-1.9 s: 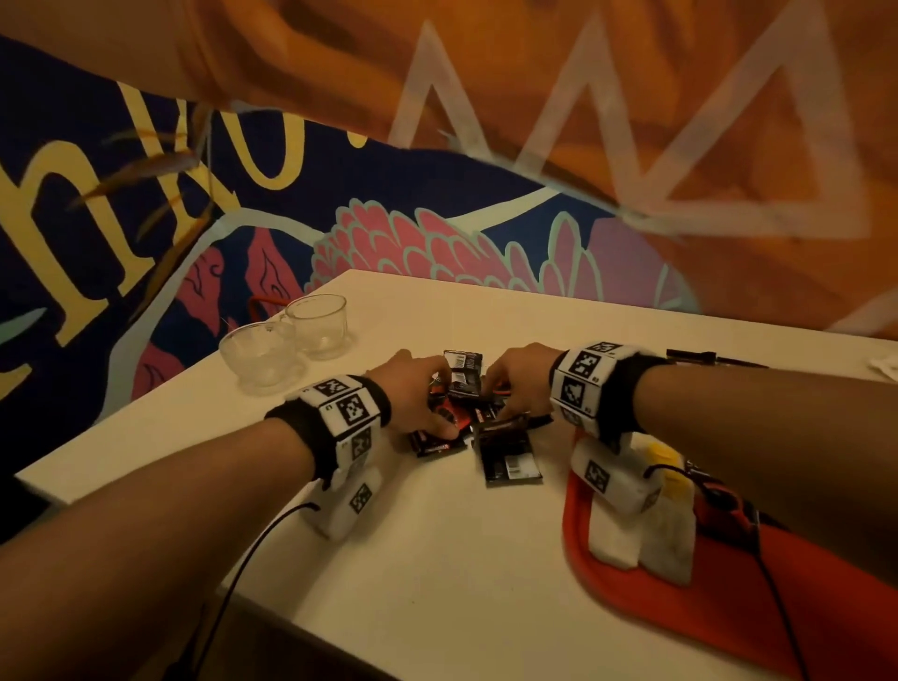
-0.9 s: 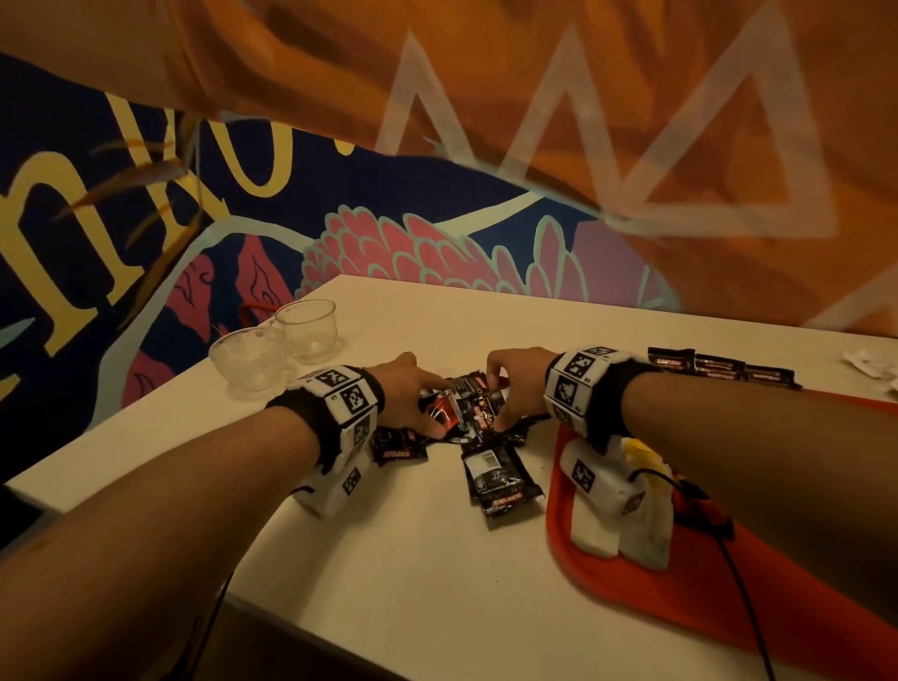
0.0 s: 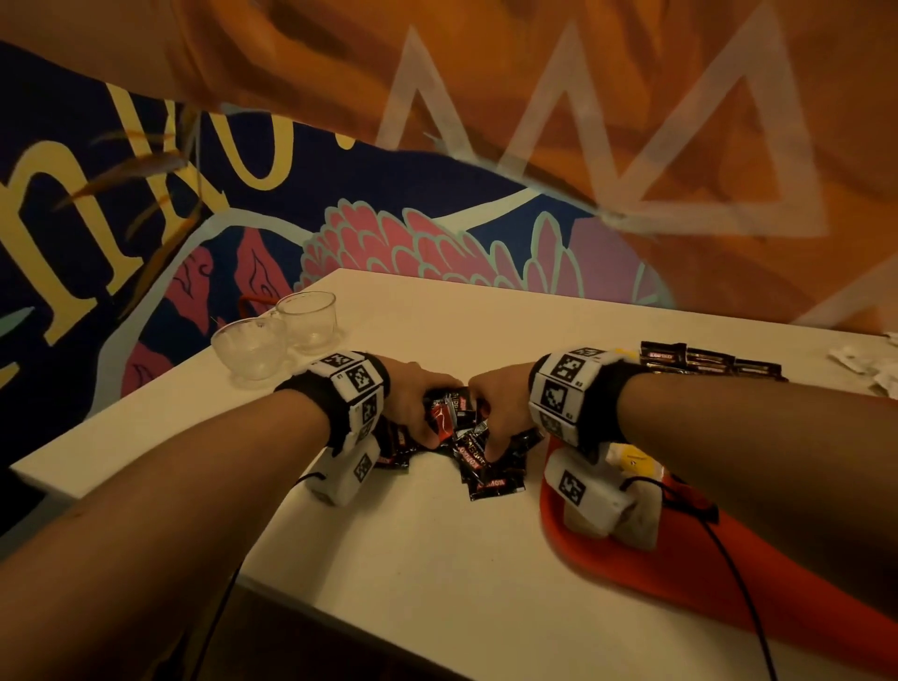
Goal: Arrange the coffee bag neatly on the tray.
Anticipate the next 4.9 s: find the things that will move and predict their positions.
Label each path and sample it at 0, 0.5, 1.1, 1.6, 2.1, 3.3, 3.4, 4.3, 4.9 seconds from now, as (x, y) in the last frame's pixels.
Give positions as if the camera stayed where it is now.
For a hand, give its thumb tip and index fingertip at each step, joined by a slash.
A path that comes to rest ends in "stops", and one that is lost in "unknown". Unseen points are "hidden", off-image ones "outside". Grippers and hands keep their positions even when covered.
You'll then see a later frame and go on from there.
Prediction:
bunch of black coffee sachets: (457, 433) (455, 399) (457, 368) (497, 362) (587, 330) (819, 281) (808, 286) (756, 352) (751, 370)
left hand: (436, 446)/(460, 392) (436, 421)/(439, 383) (460, 356)/(483, 344) (467, 283)/(496, 332) (462, 394)/(454, 381) (803, 290)/(728, 243) (807, 271)/(780, 274) (786, 332)/(805, 317) (746, 303)/(810, 313)
right hand: (483, 458)/(476, 422) (473, 391)/(484, 374) (458, 355)/(469, 340) (486, 350)/(498, 306) (582, 324)/(592, 291) (811, 276)/(852, 235) (796, 284)/(826, 242) (714, 409)/(709, 290) (757, 382)/(718, 279)

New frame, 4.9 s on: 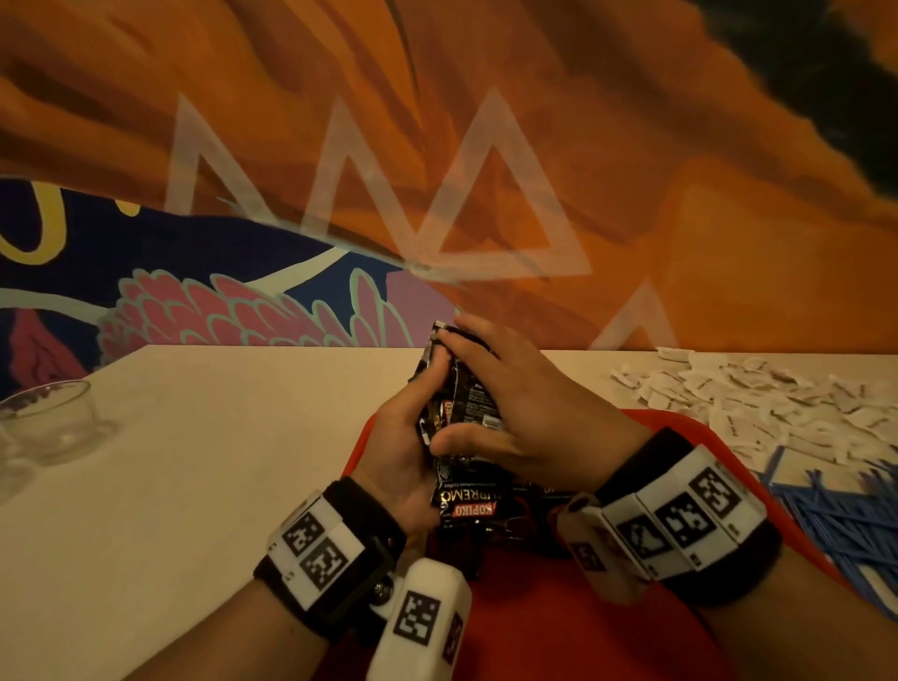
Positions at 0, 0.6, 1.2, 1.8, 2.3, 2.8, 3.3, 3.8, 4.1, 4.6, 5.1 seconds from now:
bunch of black coffee sachets: (460, 418) (457, 414) (453, 416) (450, 406) (460, 419) (460, 413) (461, 414) (468, 402) (494, 363) (466, 400) (451, 410)
left hand: (450, 352)/(506, 354) (402, 334)/(501, 347) (457, 384)/(493, 373) (436, 350)/(487, 355) (425, 341)/(504, 355) (448, 367)/(498, 378) (412, 348)/(495, 358) (438, 339)/(506, 367) (469, 353)/(492, 346) (418, 335)/(503, 347) (473, 377)/(509, 370)
right hand: (432, 438)/(438, 329) (423, 483)/(421, 358) (426, 475)/(429, 344) (423, 484)/(427, 335) (433, 499)/(422, 346) (456, 464)/(437, 348) (456, 474)/(427, 363) (462, 463)/(440, 365) (474, 418)/(465, 323) (449, 476)/(434, 353) (429, 503)/(416, 341)

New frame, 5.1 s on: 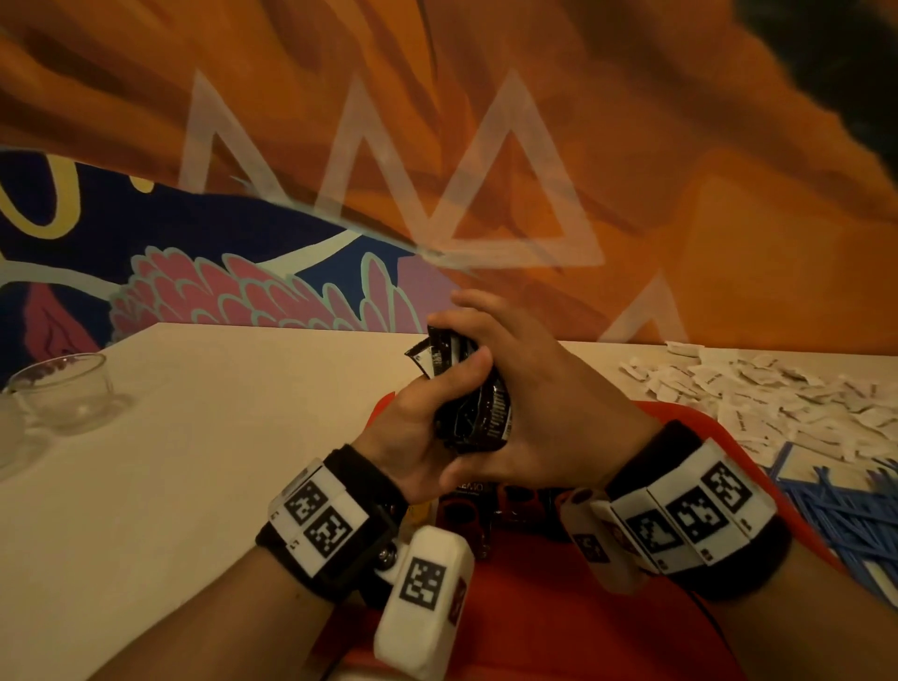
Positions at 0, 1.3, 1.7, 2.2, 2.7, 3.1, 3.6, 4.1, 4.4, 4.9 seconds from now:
bunch of black coffee sachets: (467, 390) (499, 389) (510, 367) (483, 381) (486, 378) (494, 380) (502, 368) (477, 390) (486, 386) (457, 367)
left hand: (492, 357)/(526, 353) (464, 331)/(534, 362) (481, 349)/(528, 355) (438, 323)/(496, 335) (462, 331)/(523, 339) (471, 343)/(525, 340) (468, 327)/(534, 339) (492, 353)/(536, 361) (498, 358)/(536, 360) (487, 355)/(517, 345)
right hand: (443, 481)/(434, 322) (482, 453)/(461, 340) (489, 388)/(488, 310) (454, 466)/(448, 336) (463, 435)/(443, 322) (467, 460)/(444, 331) (469, 432)/(460, 340) (454, 458)/(438, 306) (460, 461)/(445, 341) (474, 390)/(474, 263)

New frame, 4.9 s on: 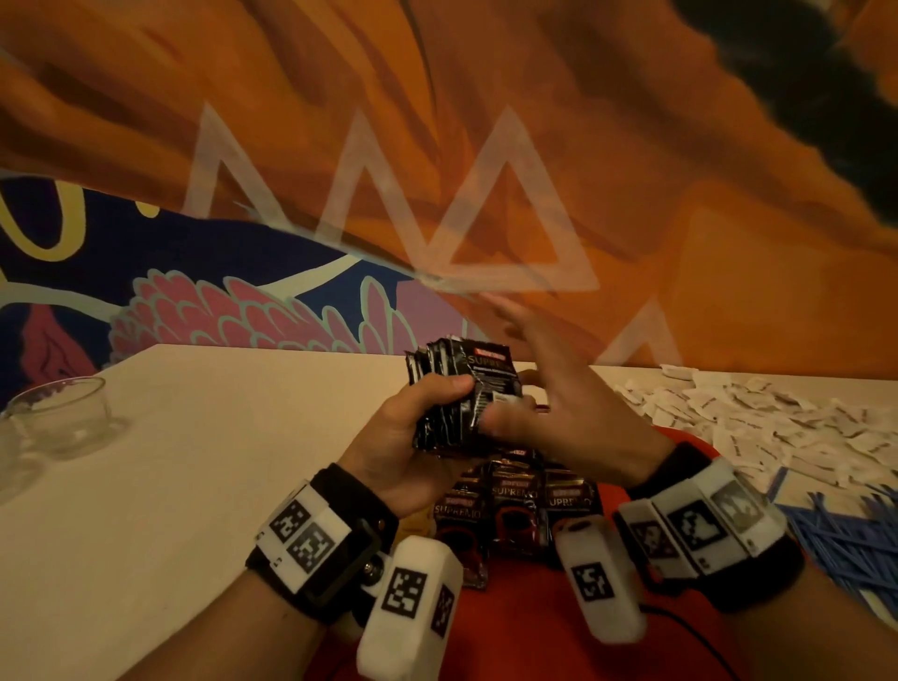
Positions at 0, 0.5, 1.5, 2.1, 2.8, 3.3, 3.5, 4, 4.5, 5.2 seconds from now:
bunch of black coffee sachets: (456, 396) (433, 383) (387, 363) (369, 363) (382, 372) (431, 395) (435, 400) (417, 384) (415, 384) (385, 373)
black Kopiko coffee sachet: (491, 386) (547, 353) (495, 457) (465, 542) (462, 566) (464, 587) stops
black Kopiko coffee sachet: hidden hidden hidden hidden hidden (454, 399) (468, 399) (520, 361) (461, 388) (544, 517)
left hand: (485, 385)/(514, 374) (468, 376)/(458, 329) (404, 342)/(416, 334) (381, 340)/(398, 336) (397, 349)/(413, 348) (458, 388)/(486, 379) (471, 380)/(485, 367) (453, 377)/(439, 335) (441, 370)/(433, 328) (404, 354)/(409, 340)
right hand: (473, 422)/(472, 295) (534, 344)/(538, 333) (509, 435)/(520, 438) (494, 511)/(506, 513) (479, 529)/(495, 533) (477, 402)/(506, 396) (481, 410)/(496, 399) (525, 362)/(536, 347) (463, 381)/(482, 367) (562, 500)/(573, 503)

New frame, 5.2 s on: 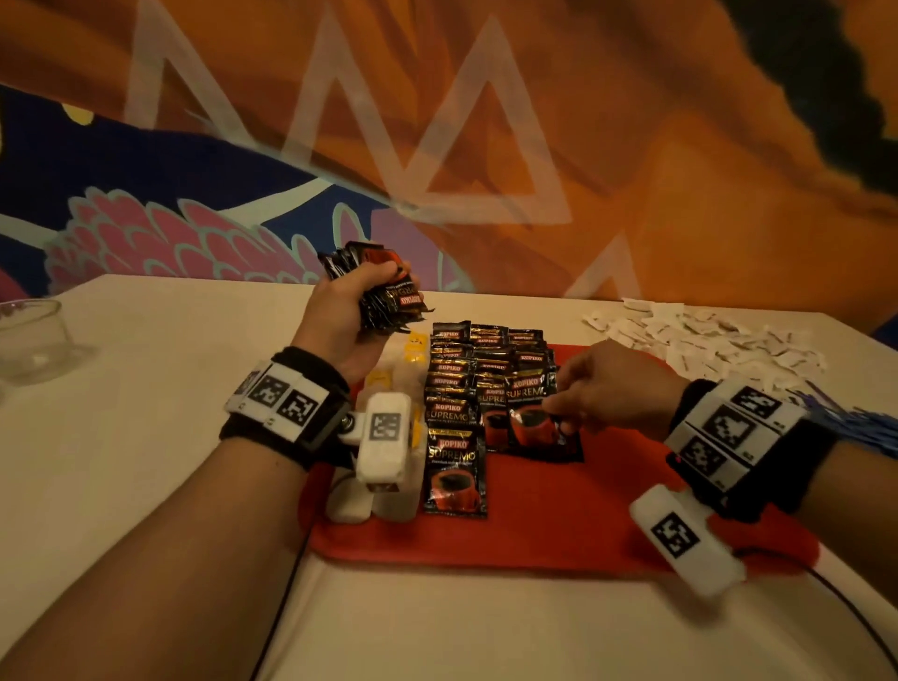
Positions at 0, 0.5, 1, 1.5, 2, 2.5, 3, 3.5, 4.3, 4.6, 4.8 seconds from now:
bunch of black coffee sachets: (376, 288) (380, 289) (388, 296) (433, 315) (421, 312) (407, 301) (424, 319) (418, 324) (402, 320) stops
black Kopiko coffee sachet: (530, 410) (503, 430) (505, 428) (504, 417) stops
black Kopiko coffee sachet: hidden hidden hidden (455, 307) (478, 308) (476, 256) (482, 292) (460, 287) (554, 434) stops
left hand: (395, 268)/(398, 256) (401, 271)/(404, 260) (411, 278)/(414, 268) (459, 302)/(453, 263) (453, 286)/(445, 252) (441, 276)/(427, 241) (457, 295)/(469, 280) (443, 268)/(452, 282) (431, 272)/(429, 283) (436, 277)/(432, 290) (424, 305)/(440, 287)
right hand: (542, 402)/(552, 404) (516, 425)/(530, 403) (516, 415)/(537, 400) (471, 308)/(485, 297) (482, 318)/(467, 301) (509, 252)/(516, 240) (485, 243)/(491, 248) (466, 301)/(466, 293) (565, 434)/(577, 438) (567, 429)/(581, 425) (563, 409)/(584, 408)

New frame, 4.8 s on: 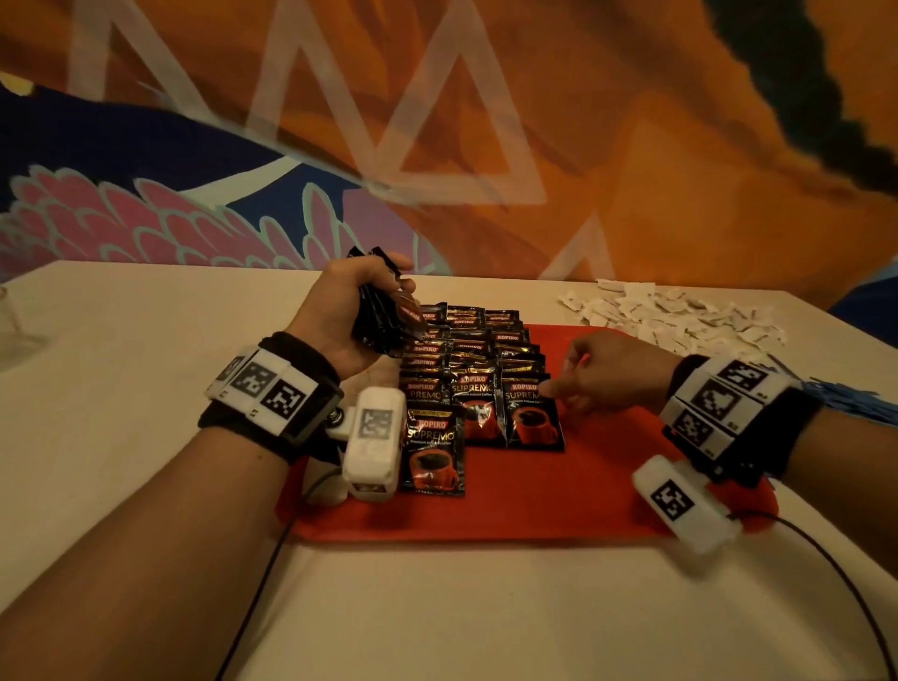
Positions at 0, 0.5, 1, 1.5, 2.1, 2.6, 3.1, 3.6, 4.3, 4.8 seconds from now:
bunch of black coffee sachets: (380, 302) (366, 289) (358, 284) (363, 288) (391, 304) (374, 309) (385, 305) (379, 310) (366, 299) (380, 304)
black Kopiko coffee sachet: (434, 451) (430, 450) (421, 442) (417, 440) (428, 440) stops
black Kopiko coffee sachet: (530, 410) hidden hidden hidden (519, 387) stops
black Kopiko coffee sachet: hidden (384, 276) (373, 274) (379, 278) (411, 279) (442, 249) (448, 271) (442, 314) (479, 432) (482, 436)
left hand: (397, 283)/(413, 265) (376, 276)/(387, 230) (367, 270)/(378, 230) (375, 279)/(386, 236) (411, 287)/(424, 275) (390, 225)/(418, 269) (434, 256)/(433, 250) (415, 231)/(421, 269) (397, 239)/(399, 260) (417, 282)/(396, 274)
right hand: (538, 385)/(559, 384) (453, 487)/(450, 467) (444, 466)/(424, 444) (435, 463)/(424, 437) (462, 312)/(457, 319) (462, 260)/(464, 247) (451, 289)/(449, 278) (455, 327)/(455, 328) (497, 441)/(501, 429) (496, 420)/(512, 404)

